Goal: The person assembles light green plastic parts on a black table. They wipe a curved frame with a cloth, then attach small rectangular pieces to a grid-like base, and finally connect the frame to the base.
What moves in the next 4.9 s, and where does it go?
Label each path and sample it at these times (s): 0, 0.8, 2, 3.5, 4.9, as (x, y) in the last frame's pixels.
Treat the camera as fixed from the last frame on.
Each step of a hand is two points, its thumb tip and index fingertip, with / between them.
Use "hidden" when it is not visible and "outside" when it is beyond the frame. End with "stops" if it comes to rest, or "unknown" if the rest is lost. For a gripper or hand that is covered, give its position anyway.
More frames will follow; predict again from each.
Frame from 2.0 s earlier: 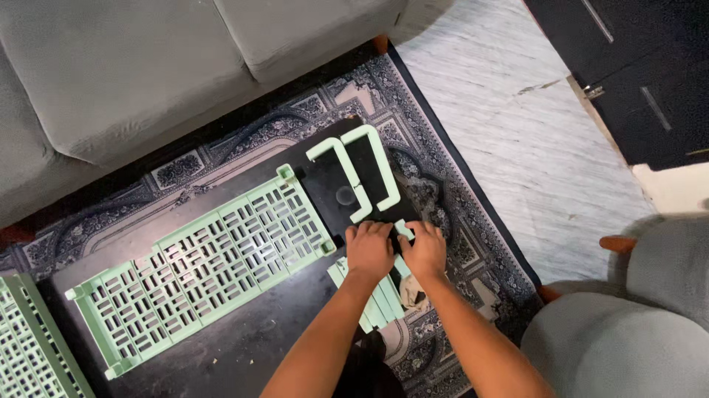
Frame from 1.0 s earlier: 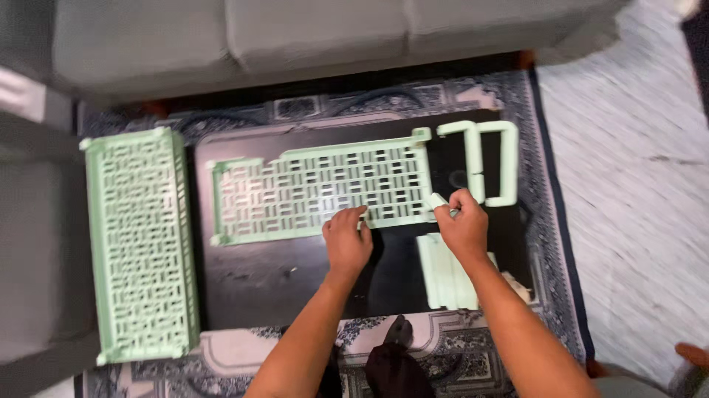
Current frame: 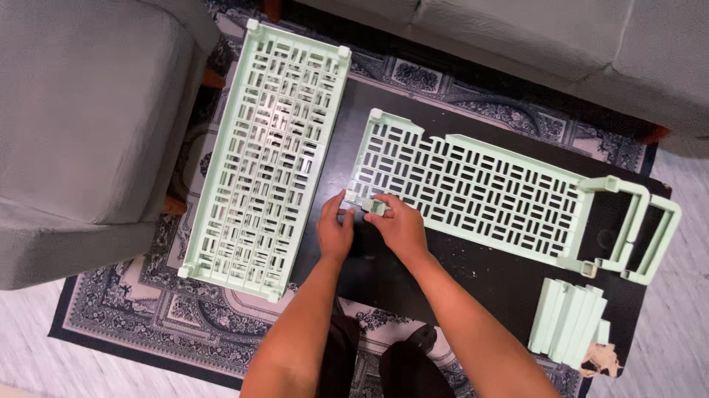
short light green plastic foot: (371, 206) (352, 197) (361, 196) stops
short light green plastic foot: (603, 331) (603, 331) (603, 331) (597, 317) (426, 152)
left hand: (351, 210)/(343, 190) (351, 214)/(339, 190) (352, 189)/(355, 184) (607, 330)/(610, 314) (374, 154)/(373, 131)
right hand: (367, 217)/(377, 197) (347, 202)/(358, 185) (366, 194)/(364, 193) (587, 318)/(596, 311) (420, 162)/(431, 146)

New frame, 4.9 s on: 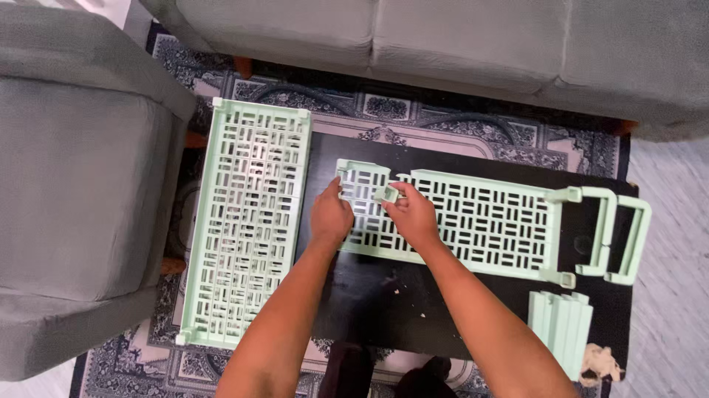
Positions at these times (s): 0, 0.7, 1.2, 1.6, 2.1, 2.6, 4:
light green grid shelf with chipped edge: (449, 221) (446, 223) (444, 224) (444, 224) (444, 224) (442, 226) (457, 204)
short light green plastic foot: (331, 249) (331, 249) (331, 249) (331, 249) (331, 249) (331, 249) (361, 231)
short light green plastic foot: (388, 195) (345, 169) (342, 167) (346, 170) (346, 174) (336, 174) (301, 180)
left hand: (342, 202)/(339, 181) (329, 209)/(334, 188) (331, 202)/(330, 183) (337, 164)/(336, 161) (337, 166)/(340, 164) (337, 203)/(330, 194) (311, 199)/(312, 191)
right hand: (384, 205)/(393, 188) (344, 177)/(348, 160) (342, 167)/(349, 152) (350, 163)/(349, 160) (350, 165)/(350, 164) (462, 206)/(459, 206) (597, 240)/(597, 235)

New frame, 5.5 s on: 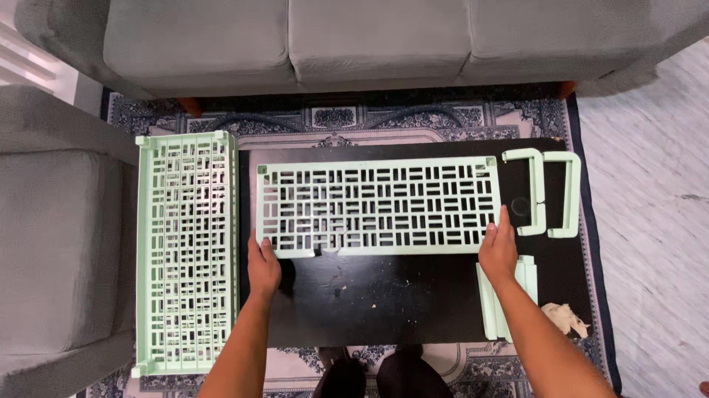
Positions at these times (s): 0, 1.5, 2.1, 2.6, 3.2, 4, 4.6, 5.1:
left hand: (265, 242)/(256, 229) (293, 238)/(258, 215) (300, 189)/(272, 166) (304, 198)/(287, 170) (438, 305)/(438, 283) (510, 332)/(515, 301) (520, 309)/(514, 282) (495, 284)/(497, 264)
right hand: (491, 226)/(504, 207) (466, 216)/(490, 198) (460, 179)/(483, 156) (457, 199)/(466, 178) (483, 316)/(485, 303) (521, 301)/(524, 292) (525, 305)/(532, 297) (499, 278)/(506, 266)

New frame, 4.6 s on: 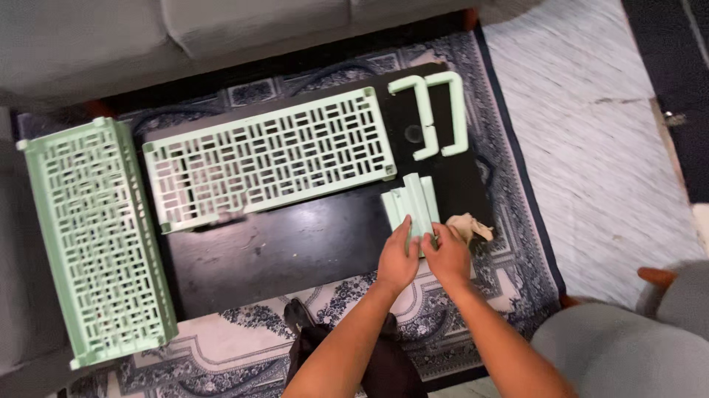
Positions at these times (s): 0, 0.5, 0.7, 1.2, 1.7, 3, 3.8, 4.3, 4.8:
long light green square post: (417, 206) (397, 201) (399, 178) (395, 165) (388, 168) (376, 169) (380, 165) stops
left hand: (416, 238)/(408, 215) (379, 217)/(377, 197) (374, 197)/(367, 175) (363, 196)/(361, 175) (362, 196)/(361, 175) (382, 180)/(375, 163) (376, 180)/(374, 163) (373, 196)/(371, 179) (394, 239)/(391, 211)
right hand: (426, 236)/(433, 227) (381, 209)/(389, 198) (383, 182)/(391, 173) (382, 164)/(392, 154) (374, 170)/(383, 159) (370, 119)/(368, 129) (365, 121)/(371, 142) (414, 171)/(417, 163) (400, 233)/(417, 203)

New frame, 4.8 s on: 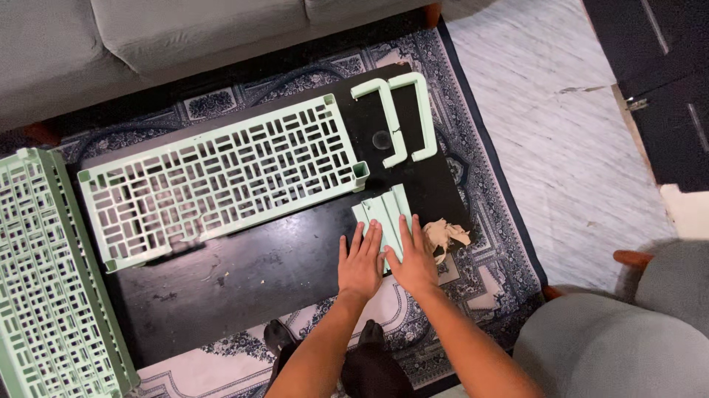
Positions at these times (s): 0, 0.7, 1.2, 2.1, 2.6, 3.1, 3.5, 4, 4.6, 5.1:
long light green square post: (377, 216) (373, 236) (372, 232) (224, 254) (123, 256) (96, 256) (90, 259) (65, 275) (77, 271) (86, 268)
long light green square post: (362, 220) (350, 226) (353, 228) (354, 246) stops
left hand: (382, 255)/(377, 226) (370, 259)/(367, 229) (368, 260)/(364, 230) (234, 260)/(232, 242) (142, 262)/(135, 244) (109, 261)/(103, 241) (110, 263)/(105, 245) (112, 275)/(97, 254) (130, 269)/(122, 251) (131, 267)/(121, 251)
right hand: (388, 248)/(404, 215) (390, 248)/(403, 216) (378, 251)/(389, 245) (241, 273)/(244, 258) (143, 264)/(145, 245) (130, 256)/(135, 239) (125, 260)/(130, 242) (92, 227)/(89, 218) (58, 229)/(100, 247) (112, 215)/(117, 215)

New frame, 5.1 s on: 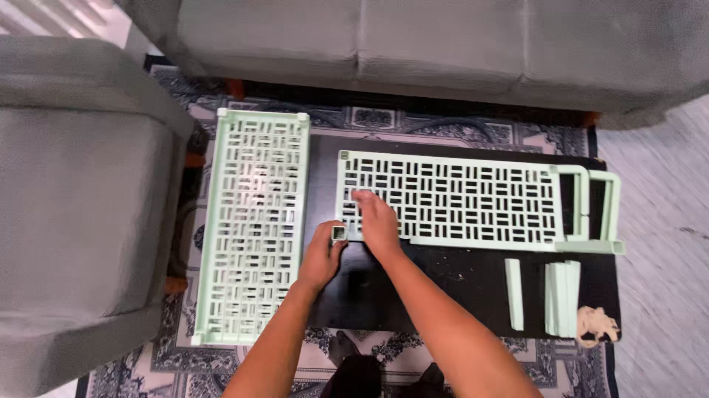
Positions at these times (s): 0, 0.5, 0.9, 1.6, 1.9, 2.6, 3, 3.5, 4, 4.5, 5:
long light green square post: (514, 294) (514, 294) (514, 294) (512, 290) (505, 295) (567, 291) (603, 220) (579, 176) (582, 172) (577, 166) (565, 163)
left hand: (342, 239)/(340, 223) (339, 240)/(334, 229) (331, 242)/(326, 230) (416, 298)/(412, 280) (495, 333)/(500, 305) (555, 291)/(570, 273) (590, 230)/(597, 208) (551, 192)/(552, 168) (571, 166)/(575, 144) (538, 194)/(542, 170) (533, 203)/(536, 176)
right hand: (367, 195)/(355, 193) (494, 262)/(511, 244) (483, 266)/(498, 244) (522, 309)/(527, 298) (509, 323)/(519, 311) (588, 312)/(589, 293) (629, 229)/(636, 207) (610, 179)/(612, 163) (608, 187)/(610, 175) (582, 172)/(580, 162) (570, 169)/(569, 160)

